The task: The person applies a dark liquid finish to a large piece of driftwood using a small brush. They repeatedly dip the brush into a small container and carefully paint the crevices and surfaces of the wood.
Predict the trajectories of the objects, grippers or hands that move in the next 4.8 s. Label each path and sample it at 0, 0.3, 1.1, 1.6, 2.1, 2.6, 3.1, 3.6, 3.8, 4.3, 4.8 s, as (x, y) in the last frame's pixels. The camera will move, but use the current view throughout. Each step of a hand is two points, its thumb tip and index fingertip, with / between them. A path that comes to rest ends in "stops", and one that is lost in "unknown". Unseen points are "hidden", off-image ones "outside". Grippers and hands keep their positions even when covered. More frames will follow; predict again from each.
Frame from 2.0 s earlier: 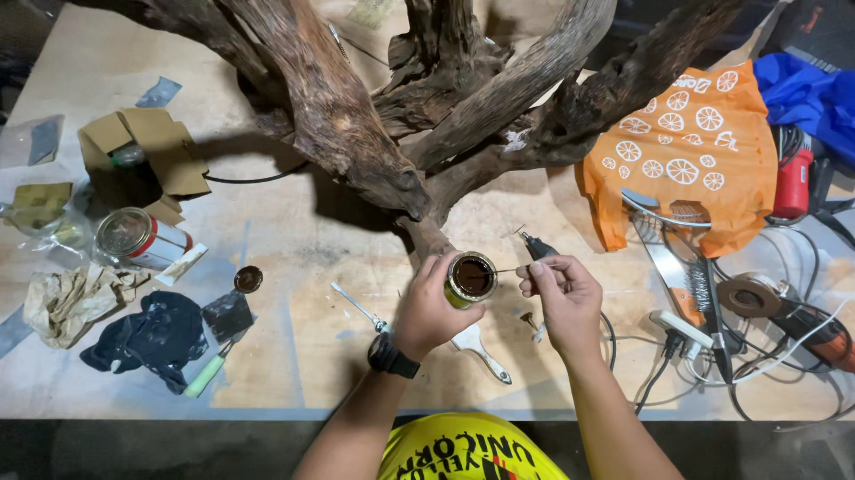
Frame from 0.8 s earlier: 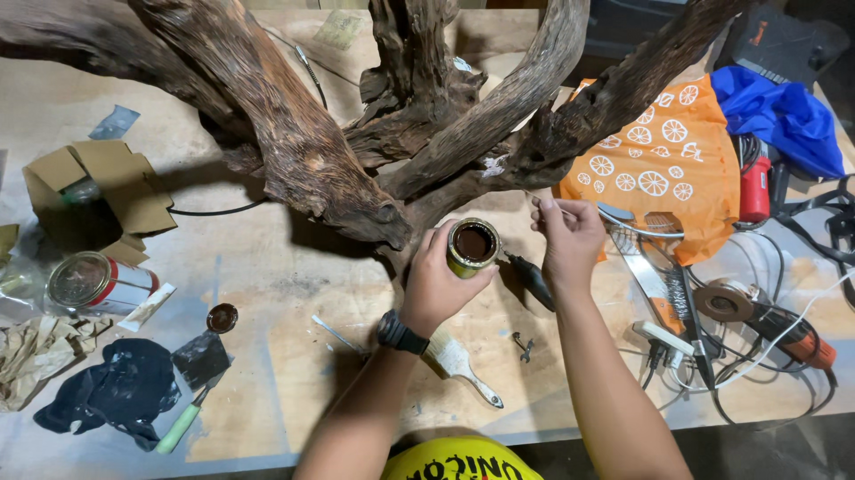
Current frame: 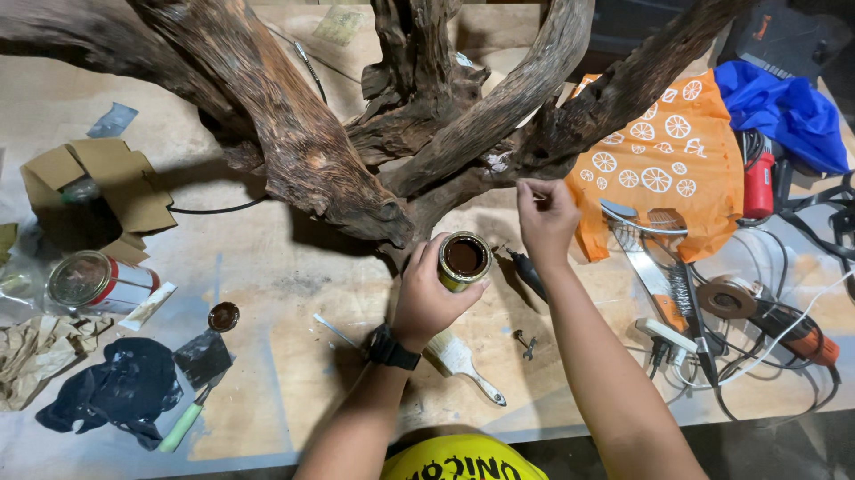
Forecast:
small open tin of dark finish: (464, 260) (462, 261) (457, 265) (455, 268) (461, 268) (462, 251) (470, 247) stops
thin small detail brush: (518, 181) (513, 183) (508, 181) (506, 186) (503, 185) (516, 189) (494, 235) (502, 231) (506, 238) (510, 191) (505, 181)
left hand: (478, 286)/(452, 234) (478, 289)/(450, 237) (473, 293)/(446, 240) (473, 294)/(443, 240) (479, 293)/(452, 241) (481, 276)/(453, 226) (484, 273)/(461, 223) (478, 266)/(453, 220) stops
right hand: (522, 183)/(527, 185) (518, 187)/(524, 188) (516, 184)/(520, 187) (514, 193)/(520, 200) (510, 196)/(514, 198) (518, 201)/(520, 198) (510, 237)/(503, 233) (519, 232)/(517, 226) (521, 239)/(522, 236) (521, 196)/(522, 191) (512, 190)/(511, 186)

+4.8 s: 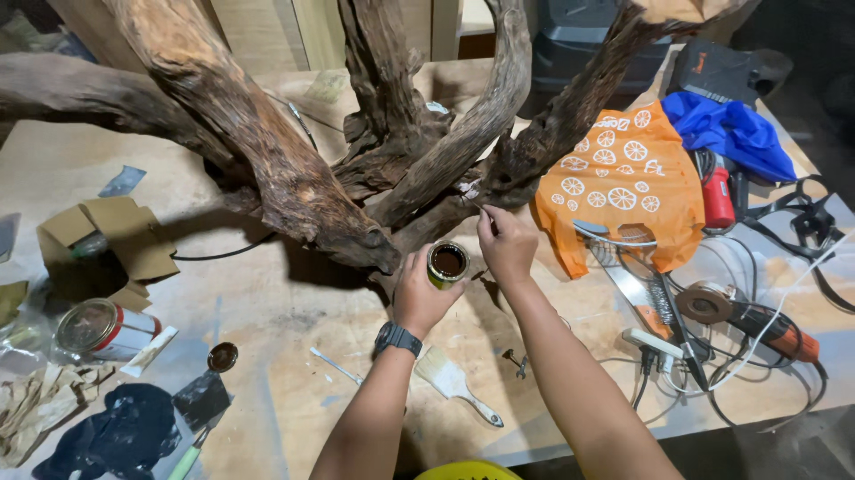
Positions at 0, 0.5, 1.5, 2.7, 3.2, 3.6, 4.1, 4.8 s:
thin small detail brush: (478, 205) (474, 209) (474, 208) (471, 222) (478, 217) (492, 234) (478, 257) (469, 256)
right hand: (485, 213)/(484, 209) (478, 215)/(477, 215) (480, 216)/(481, 214) (477, 228)/(478, 229) (485, 224)/(480, 219) (504, 253)/(502, 239) (489, 250)/(482, 245) (472, 252)/(471, 256)

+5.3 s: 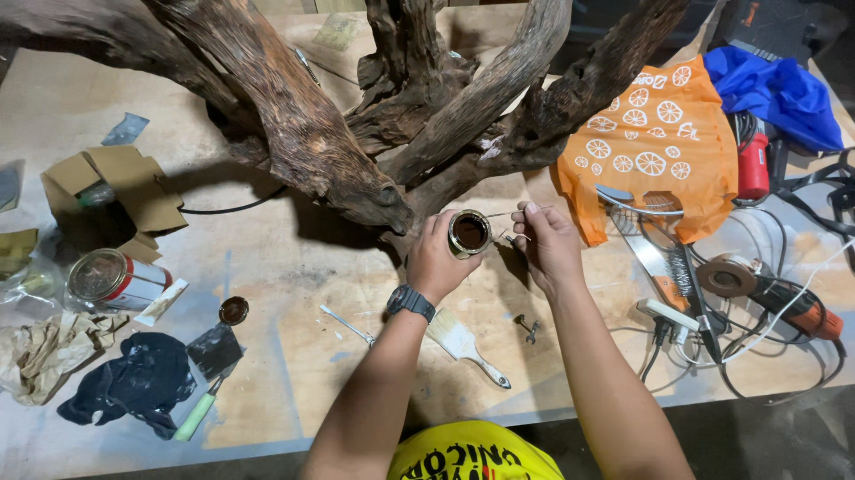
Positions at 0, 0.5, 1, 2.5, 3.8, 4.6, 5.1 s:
thin small detail brush: (502, 213) (502, 218) (496, 224) (519, 162) (516, 153) (514, 154) (503, 165)
right hand: (526, 206)/(522, 207) (521, 210)/(523, 208) (512, 226)/(508, 218) (529, 171)/(526, 161) (530, 166)/(523, 153) (526, 166)/(519, 155) (514, 173)/(508, 163)

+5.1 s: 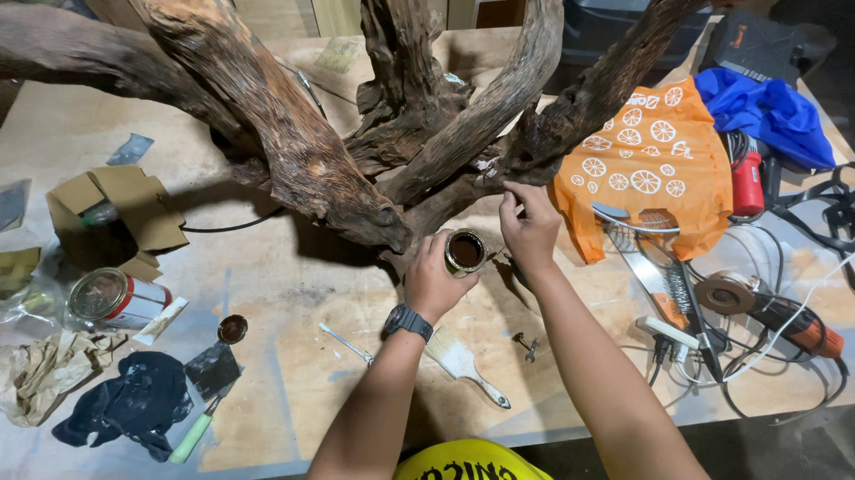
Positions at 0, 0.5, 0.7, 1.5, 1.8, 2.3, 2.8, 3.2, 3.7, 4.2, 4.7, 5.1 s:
thin small detail brush: (500, 184) (488, 185) (494, 187) (507, 180) (500, 182) (498, 182) (499, 185) (511, 177) (514, 202) (482, 240) (499, 233) (515, 224)
right hand: (511, 192)/(504, 182) (496, 197)/(490, 187) (505, 197)/(496, 188) (518, 189)/(513, 180) (508, 193)/(503, 185) (506, 196)/(500, 186) (509, 194)/(503, 187) (520, 188)/(515, 180) (521, 203)/(516, 199) (485, 240)/(478, 234) (518, 223)/(515, 223) (522, 217)/(524, 223)

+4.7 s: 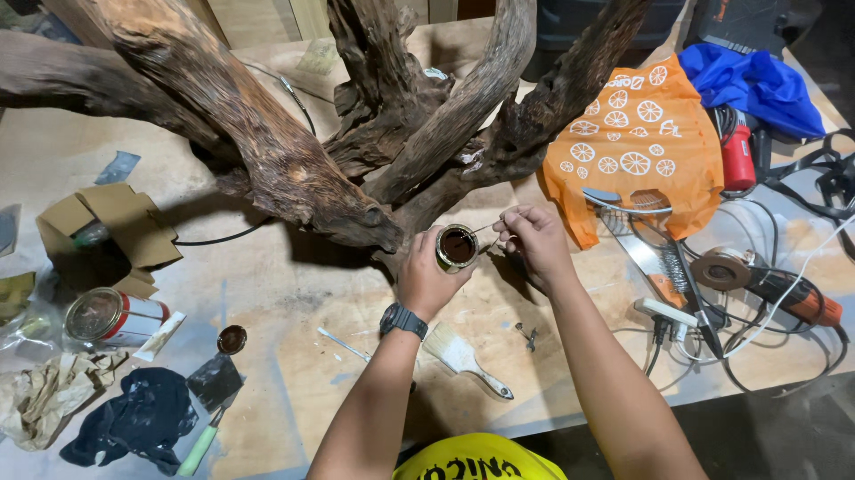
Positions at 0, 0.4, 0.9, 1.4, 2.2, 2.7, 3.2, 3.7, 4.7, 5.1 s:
thin small detail brush: (488, 227) (503, 217) (501, 176) (500, 171) (500, 171) (493, 194) (482, 205) (477, 202) (487, 189) (481, 182)
right hand: (506, 216)/(503, 215) (510, 209)/(512, 215) (512, 178)/(511, 170) (512, 174)/(509, 168) (509, 175)/(507, 169) (493, 203)/(491, 189) (487, 219)/(482, 207) (487, 215)/(480, 205) (498, 199)/(491, 191) (484, 190)/(480, 181)

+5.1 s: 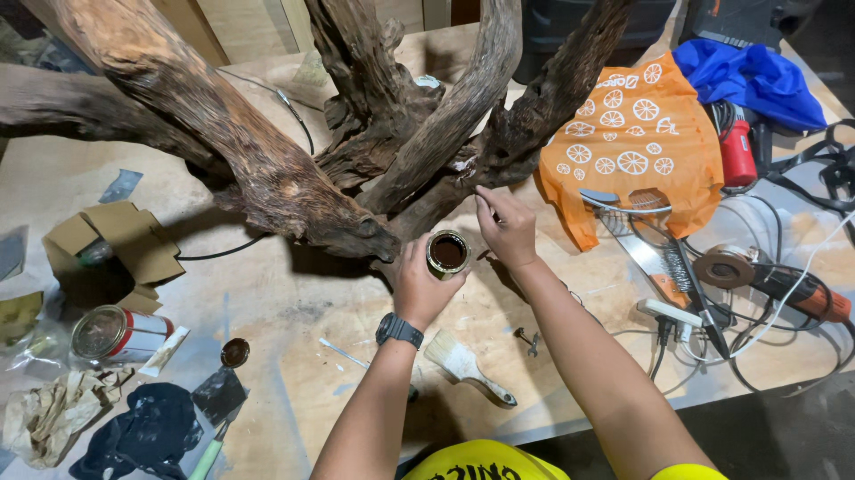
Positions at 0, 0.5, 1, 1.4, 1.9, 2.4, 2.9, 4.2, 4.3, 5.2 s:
thin small detail brush: (474, 187) (481, 186) (484, 176) (478, 186) (493, 178) (498, 175) (500, 174) (464, 231) (467, 231) (520, 174)
right hand: (478, 195)/(474, 186) (485, 188)/(486, 184) (491, 180)/(493, 179) (482, 189)/(484, 190) (497, 179)/(500, 180) (500, 175)/(502, 178) (502, 173)/(504, 174) (465, 231)/(465, 226) (472, 229)/(472, 222) (521, 172)/(529, 172)

